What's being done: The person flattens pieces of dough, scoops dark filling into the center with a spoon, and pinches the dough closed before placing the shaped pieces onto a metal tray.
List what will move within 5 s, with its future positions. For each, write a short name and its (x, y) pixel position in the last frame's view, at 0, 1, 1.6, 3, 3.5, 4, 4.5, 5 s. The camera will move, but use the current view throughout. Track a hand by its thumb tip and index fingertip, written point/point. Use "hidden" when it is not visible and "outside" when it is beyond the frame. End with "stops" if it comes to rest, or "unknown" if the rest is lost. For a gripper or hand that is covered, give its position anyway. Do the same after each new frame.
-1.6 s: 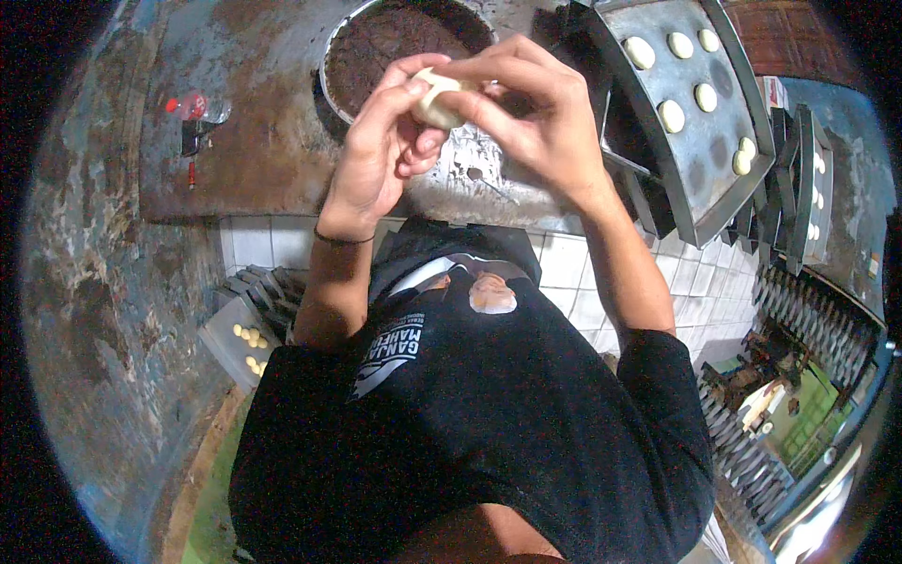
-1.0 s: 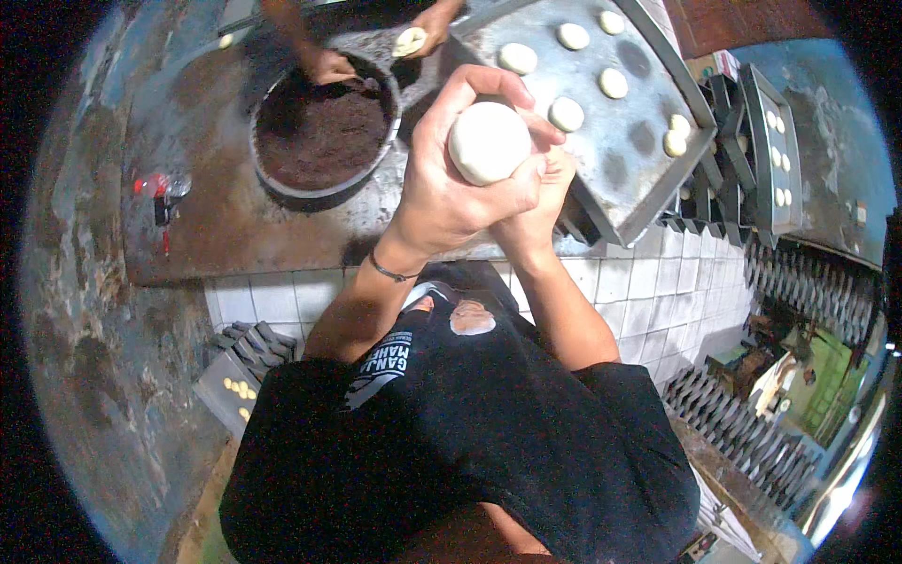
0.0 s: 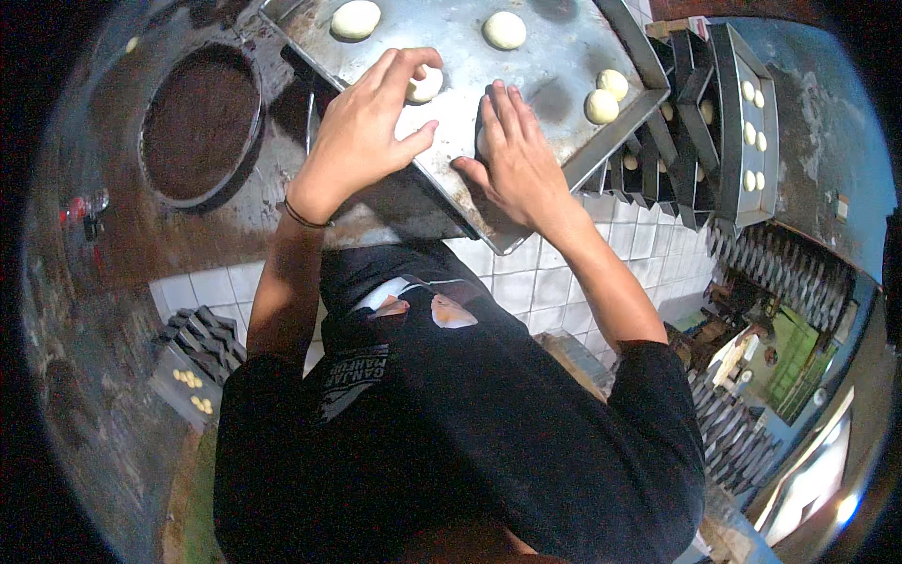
metal spoon: hidden hidden hidden (250, 154) (146, 217) (258, 205) (309, 217) (309, 217)
pale dough piece: (602, 106) (499, 109) (154, 209) (142, 255) (134, 231) (151, 222) (156, 246) (144, 257)
left hand: (434, 122)/(433, 64) (436, 63)/(469, 75) (134, 146)/(164, 132) (160, 258)/(147, 254) (158, 221)/(143, 209) (170, 209)/(163, 202) (191, 252)/(186, 215) (140, 248)/(153, 225)
right hand: (466, 155)/(489, 100) (512, 125)/(511, 107) (170, 121)/(182, 129) (249, 155)/(256, 152) (155, 221)/(141, 213) (259, 216)/(246, 198) (164, 263)/(155, 217) (147, 290)/(111, 239)

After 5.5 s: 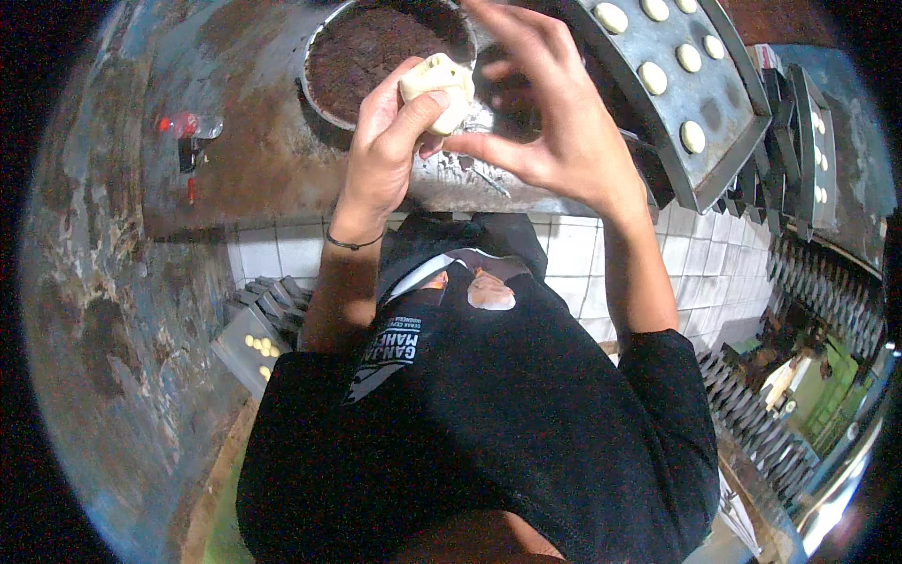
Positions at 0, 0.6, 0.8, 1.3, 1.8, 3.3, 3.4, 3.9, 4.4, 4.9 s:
pale dough piece: (437, 93) (651, 74) (717, 119) (786, 140) (734, 116) (732, 106) (732, 106) (732, 106) (732, 106) hidden
left hand: (442, 87)/(452, 78) (664, 80)/(651, 48) (714, 151)/(712, 103) (744, 145)/(764, 95) (704, 103)/(704, 41) (675, 531)/(661, 504) (672, 542)/(658, 508) (700, 519)/(686, 494) (643, 167)/(643, 142) (670, 129)/(669, 99)
right hand: (465, 128)/(469, 16) (600, 113)/(589, 66) (642, 107)/(649, 72) (733, 182)/(736, 157) (723, 117)/(725, 104) (765, 286)/(760, 244) (751, 283)/(745, 242) (767, 249)/(749, 205) (635, 229)/(632, 176) (701, 129)/(702, 105)

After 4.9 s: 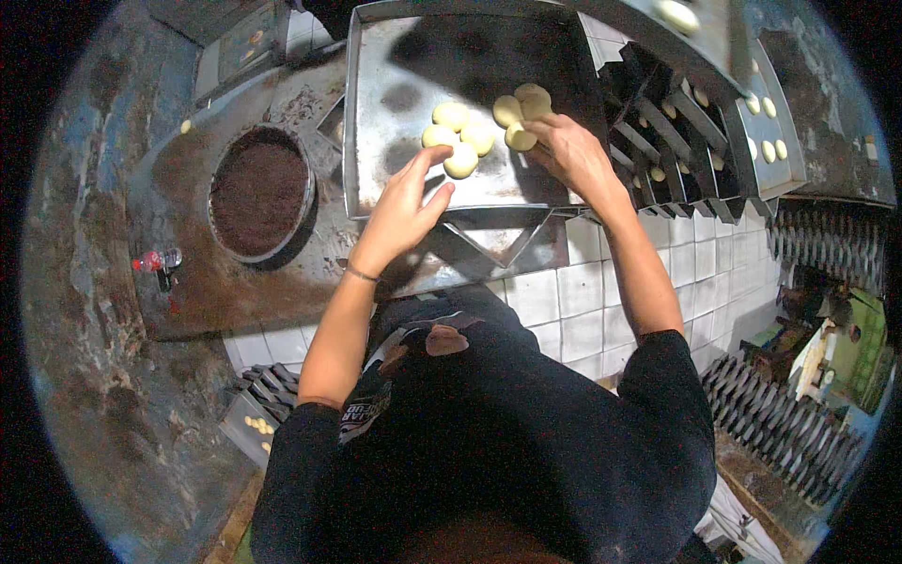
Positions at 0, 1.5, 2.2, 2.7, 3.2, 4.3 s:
metal spoon: (346, 280) (346, 280) (369, 267) (279, 226) (305, 226) (353, 262)
pale dough piece: (521, 135) (239, 229) (243, 265) (211, 292) (216, 291) (236, 254)
left hand: (452, 186)/(446, 151) (206, 197)/(226, 205) (251, 275)/(235, 262) (222, 291)/(214, 285) (229, 286)/(223, 283) (246, 260)/(238, 244)
right hand: (536, 153)/(528, 124) (222, 183)/(234, 189) (379, 275)/(379, 267) (287, 227)/(275, 217) (302, 227)/(309, 223) (348, 269)/(348, 252)

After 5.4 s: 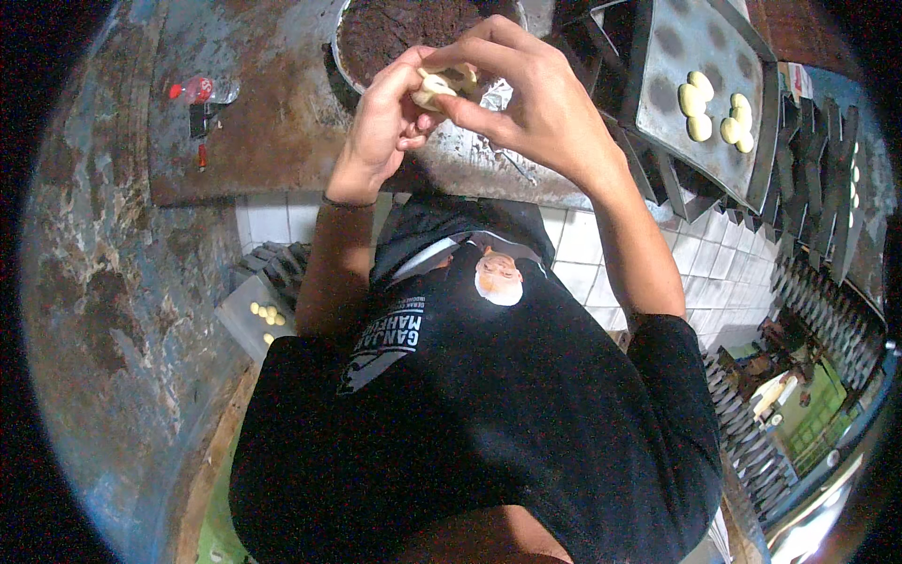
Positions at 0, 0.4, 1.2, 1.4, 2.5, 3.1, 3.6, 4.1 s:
pale dough piece: (445, 89) (448, 79) (608, 45) (674, 66) (679, 40) (674, 39) stops
pale dough piece: (699, 127) (699, 127) (699, 127) (699, 127) (699, 127) (699, 127) (699, 128) (718, 112)
left hand: (421, 66)/(451, 61) (450, 69)/(462, 62) (652, 43)/(626, 8) (734, 95)/(726, 59) (700, 46)/outside (670, 54)/outside (688, 119)/(699, 106) (709, 78)/(709, 104)
right hand: (451, 107)/(441, 55) (473, 107)/(469, 27) (637, 70)/(621, 52) (670, 90)/(672, 50) (679, 50)/(676, 30) (646, 32)/(650, 3) (702, 138)/(703, 127) (703, 127)/(704, 112)

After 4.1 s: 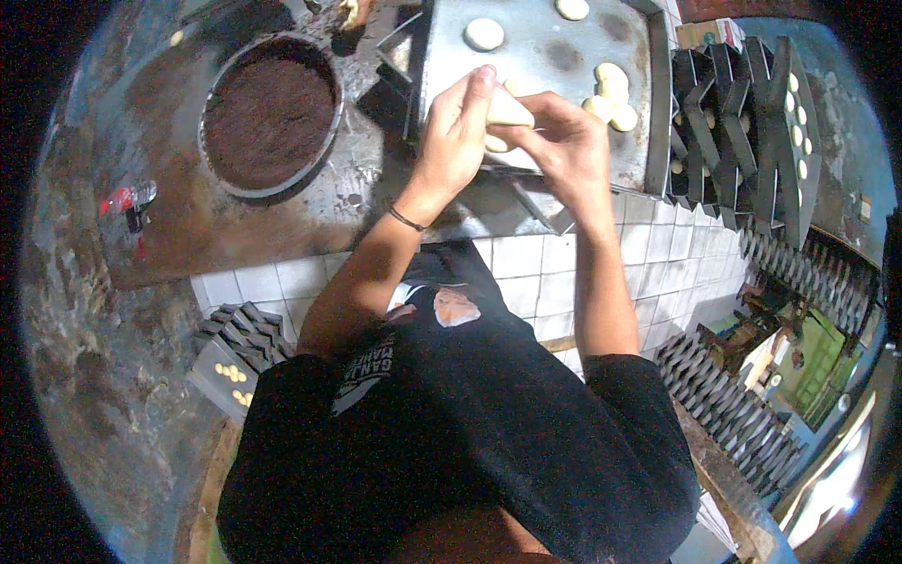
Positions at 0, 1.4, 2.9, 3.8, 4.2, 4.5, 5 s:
metal spoon: hidden (351, 195) (248, 188) (383, 211) stops
pale dough piece: (505, 107) (227, 218) (210, 202) (217, 215) (212, 218) (227, 206) (293, 150)
left hand: (480, 71)/(506, 99) (242, 233)/(232, 226) (229, 194)/(223, 187) (239, 230)/(242, 181) (213, 202)/(235, 178) (223, 177)/(239, 150) (307, 122)/(305, 102)
right hand: (498, 132)/(503, 112) (366, 204)/(358, 190) (278, 213)/(250, 196) (229, 212)/(230, 189) (214, 232)/(202, 195) (220, 226)/(219, 175) (359, 115)/(330, 120)

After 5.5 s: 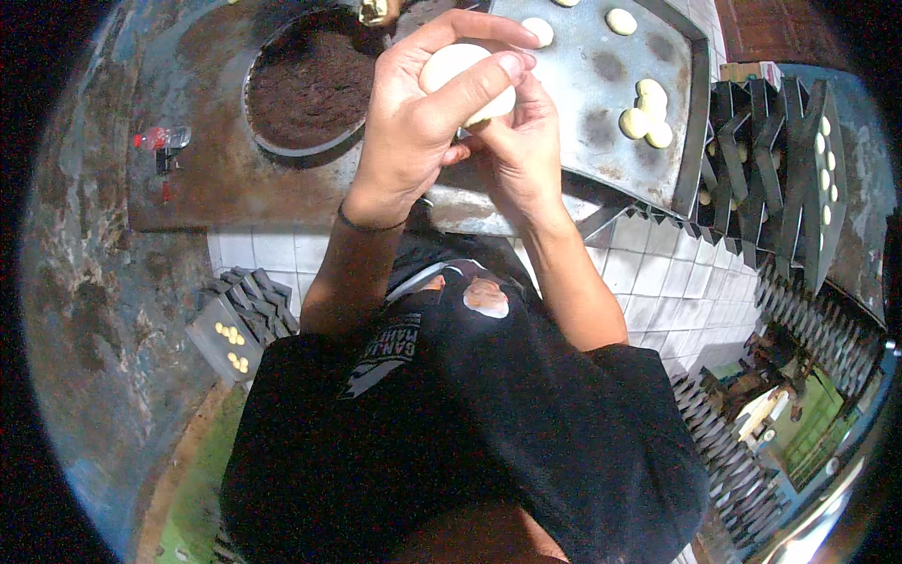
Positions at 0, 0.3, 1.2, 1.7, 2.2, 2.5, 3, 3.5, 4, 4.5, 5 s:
pale dough piece: (468, 83) (481, 77) (518, 90) (529, 88) (513, 103) (508, 102) (520, 96) stops
pale dough piece: (658, 134) (658, 134) (658, 134) (658, 134) (658, 134) (658, 134) (662, 135) (644, 197) (435, 99) (285, 119) (284, 136)
left hand: (500, 56)/(513, 36) (503, 50)/(508, 45) (568, 101)/(532, 19) (525, 106)/(507, 41) (415, 136)/(359, 97) (444, 128)/(396, 84) (509, 158)/(512, 116) (529, 173)/(529, 116) (385, 36)/(430, 79) (246, 79)/(262, 82) (293, 148)/(289, 130)
right hand: (464, 96)/(471, 58) (493, 87)/(493, 91) (542, 121)/(528, 93) (536, 104)/(527, 69) (523, 76)/(497, 64) (497, 117)/(490, 69) (658, 149)/(664, 123) (654, 197)/(644, 190) (412, 106)/(435, 87) (284, 68)/(290, 77) (412, 183)/(420, 175)

